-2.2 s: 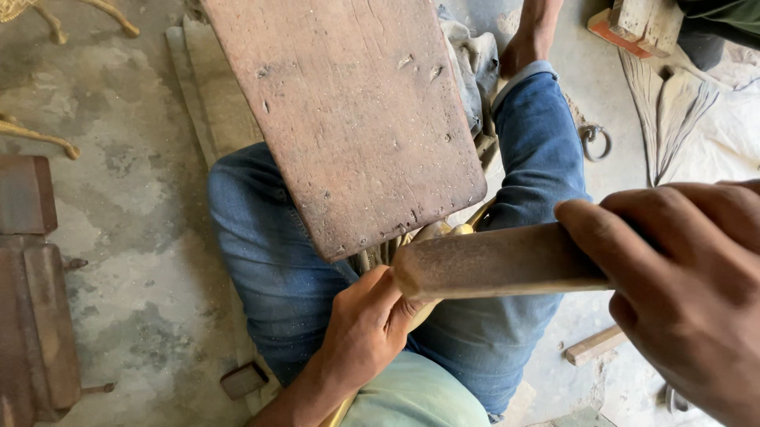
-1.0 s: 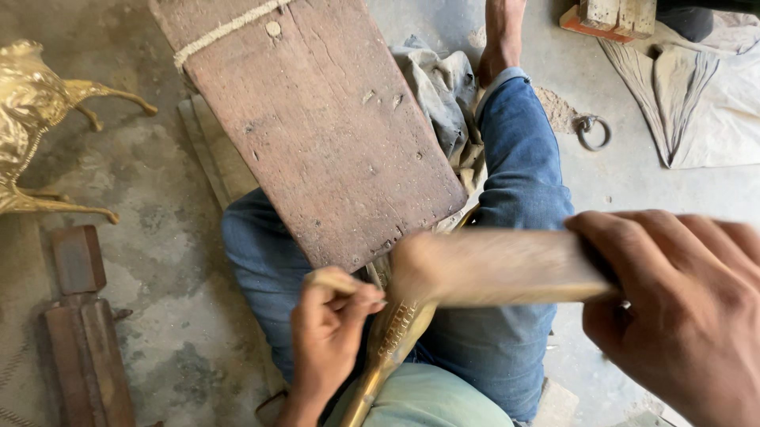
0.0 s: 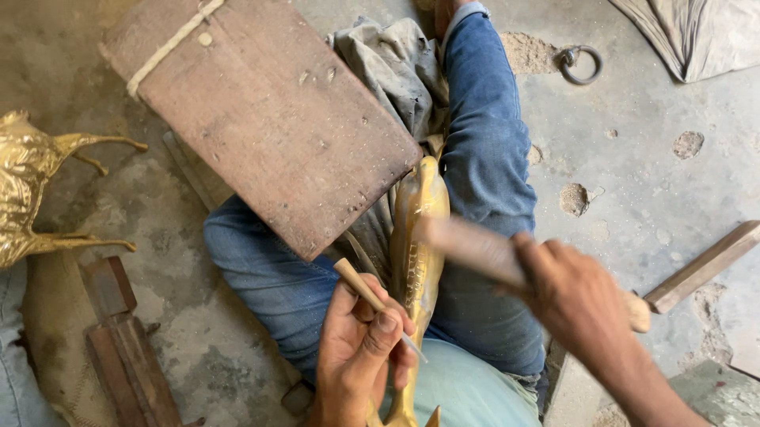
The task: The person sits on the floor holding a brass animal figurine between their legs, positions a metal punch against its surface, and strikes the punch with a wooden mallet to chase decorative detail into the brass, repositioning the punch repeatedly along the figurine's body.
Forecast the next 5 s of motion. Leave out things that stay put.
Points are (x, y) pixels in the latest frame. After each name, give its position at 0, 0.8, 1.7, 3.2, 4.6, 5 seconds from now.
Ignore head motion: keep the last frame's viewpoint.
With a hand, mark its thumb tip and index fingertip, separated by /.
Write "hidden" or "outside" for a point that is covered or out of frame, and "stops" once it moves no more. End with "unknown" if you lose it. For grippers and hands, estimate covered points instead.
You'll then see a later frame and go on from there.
wooden mallet stick: (517, 266) (596, 237) (623, 157) (626, 187) (530, 202) (520, 193)
metal punch: (380, 308) (423, 217) (436, 217) (398, 211) hidden hidden
left hand: (391, 311)/(383, 289) (435, 233)/(427, 200) (442, 235)/(435, 201) (416, 221)/(397, 215) (418, 253)/(406, 243) (412, 249)/(402, 245)
right hand: (497, 290)/(517, 241) (548, 279)/(582, 242) (594, 199)/(624, 150) (638, 217)/(630, 153) (573, 209)/(513, 152) (559, 189)/(509, 149)

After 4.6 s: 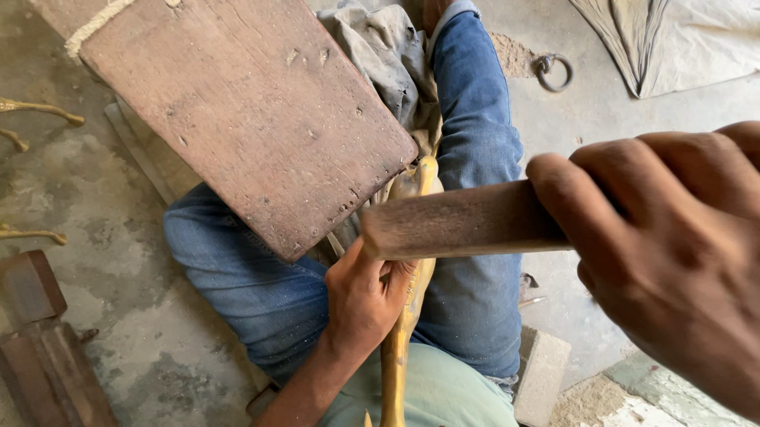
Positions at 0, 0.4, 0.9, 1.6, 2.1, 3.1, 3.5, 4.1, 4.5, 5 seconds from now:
wooden mallet stick: (558, 213) (546, 203) (542, 214) (531, 197) (542, 218) (597, 227) (583, 223) (611, 203) (585, 244) (652, 257)
metal punch: hidden hidden hidden hidden hidden (423, 247) (425, 250) (426, 243) (423, 241) (464, 244)
left hand: (413, 256)/(400, 245) (409, 252)/(399, 248) (414, 262)/(397, 245) (410, 253)/(397, 245) (413, 262)/(399, 254) (433, 264)/(426, 230) (437, 262)/(434, 225) (435, 258)/(430, 227) (435, 254)/(432, 220) (440, 252)/(466, 232)
right hand: (598, 222)/(549, 161) (584, 201)/(539, 156) (581, 218)/(533, 161) (561, 187)/(535, 149) (577, 205)/(540, 163) (638, 248)/(617, 186) (595, 236)/(604, 187) (590, 227)/(620, 180) (622, 262)/(613, 208) (583, 274)/(610, 245)

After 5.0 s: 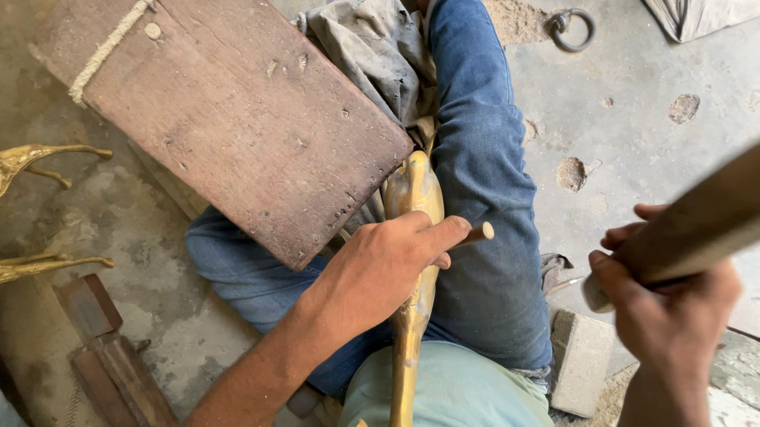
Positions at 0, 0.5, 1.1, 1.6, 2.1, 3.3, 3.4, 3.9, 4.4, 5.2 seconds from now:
wooden mallet stick: (689, 231) (622, 245) (582, 232) (614, 131) (514, 188) (474, 221) (546, 204) (559, 226) (521, 221) (466, 268)
metal punch: (463, 238) (471, 241) (383, 245) (397, 236) hidden hidden hidden hidden hidden hidden
left hand: (438, 249)/(465, 225) (444, 254)/(461, 239) (403, 253)/(386, 233) (416, 250)/(397, 221) (415, 259)/(401, 248) (409, 266)/(399, 255) (413, 266)/(401, 255) (413, 279)/(404, 261) (409, 269)/(397, 258) (433, 300)/(436, 282)
right hand: (607, 256)/(637, 222) (580, 271)/(598, 246) (538, 267)/(564, 238) (553, 197)/(599, 122) (559, 192)/(493, 136) (505, 226)/(469, 151) (545, 192)/(501, 166) (549, 224)/(508, 187) (525, 198)/(450, 168) (518, 255)/(478, 188)

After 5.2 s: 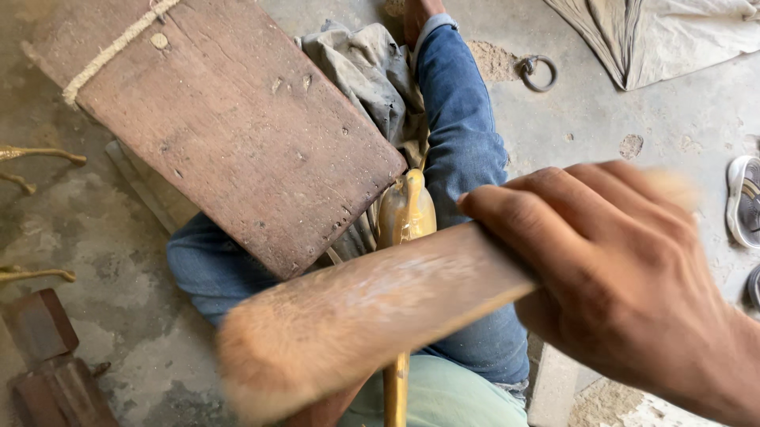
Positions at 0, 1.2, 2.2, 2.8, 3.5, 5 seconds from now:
wooden mallet stick: (469, 275) (572, 248) (581, 236) (568, 243) (567, 251) (541, 256)
metal punch: hidden hidden (409, 281) (397, 277) (382, 273) hidden
left hand: (423, 313)/(427, 295) (417, 299)/(417, 273) (415, 291)/(409, 266) (417, 288)/(412, 265) (397, 280)/(384, 268) (401, 303)/(395, 290)
right hand: (513, 264)/(483, 204) (589, 261)/(566, 194) (542, 259)/(556, 197) (568, 239)/(556, 206) (595, 276)/(574, 212) (536, 249)/(511, 217)

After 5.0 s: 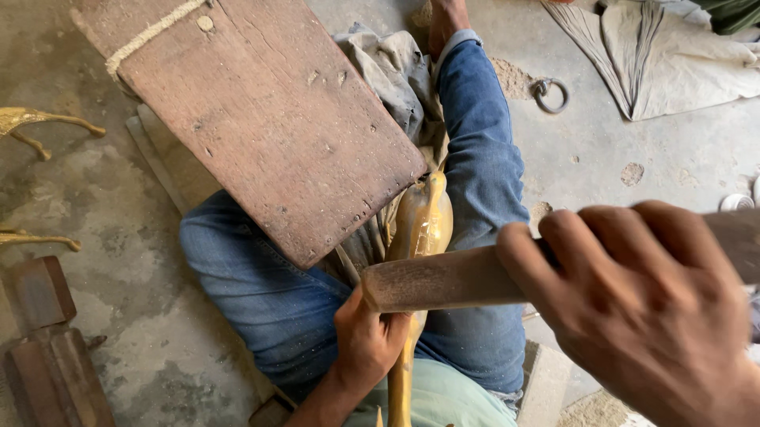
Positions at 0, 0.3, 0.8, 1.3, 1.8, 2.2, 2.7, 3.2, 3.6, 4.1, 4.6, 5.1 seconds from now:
wooden mallet stick: (558, 267) (543, 275) (506, 276) (497, 295) (499, 310) (494, 294) (489, 315) (566, 273) (570, 278) (463, 306) (467, 313) (552, 280)
left hand: (411, 302)/(407, 289) (409, 298)/(399, 281) (400, 300)/(394, 282) (406, 307)/(406, 288) (403, 304)/(396, 288) (400, 303)/(390, 289) (412, 315)/(411, 295) (395, 303)/(395, 290) (394, 312)/(391, 297) (391, 312)/(389, 296) (391, 317)/(391, 301) (395, 318)/(399, 308)
right hand: (553, 260)/(533, 227) (546, 270)/(519, 222) (525, 267)/(495, 226) (522, 296)/(495, 244) (539, 303)/(520, 241) (521, 280)/(489, 242) (524, 305)/(499, 256) (530, 262)/(516, 235) (535, 254)/(526, 239) (512, 290)/(489, 245) (513, 287)/(491, 256) (567, 286)/(552, 231)

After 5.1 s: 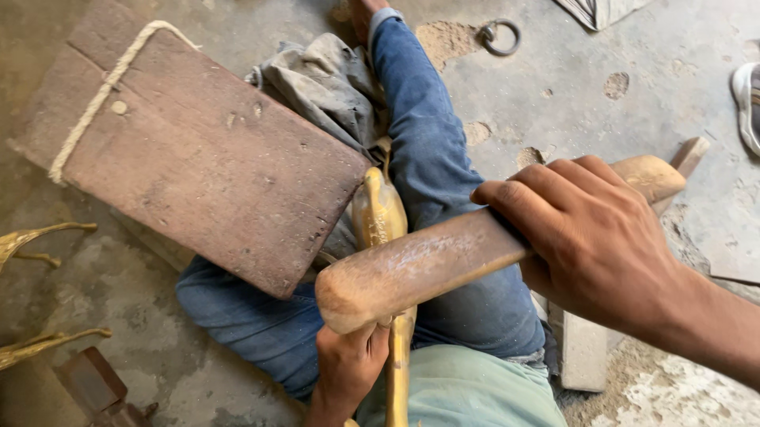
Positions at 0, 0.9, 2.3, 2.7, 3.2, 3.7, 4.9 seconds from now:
wooden mallet stick: (505, 237) (528, 251) (544, 258) (537, 247) (495, 259) (468, 310) (515, 268)
metal punch: hidden hidden hidden (366, 298) (369, 311) (373, 322) hidden
left hand: (387, 314)/(386, 304) (395, 311)/(395, 289) (398, 308)/(400, 286) (382, 299)/(369, 294) (386, 315)/(372, 296) (401, 341)/(400, 310) (394, 322)/(380, 302)
right hand: (526, 238)/(486, 190) (537, 254)/(516, 216) (548, 259)/(527, 232) (550, 254)/(530, 216) (492, 260)/(457, 231) (493, 307)/(453, 249) (491, 253)/(469, 224)

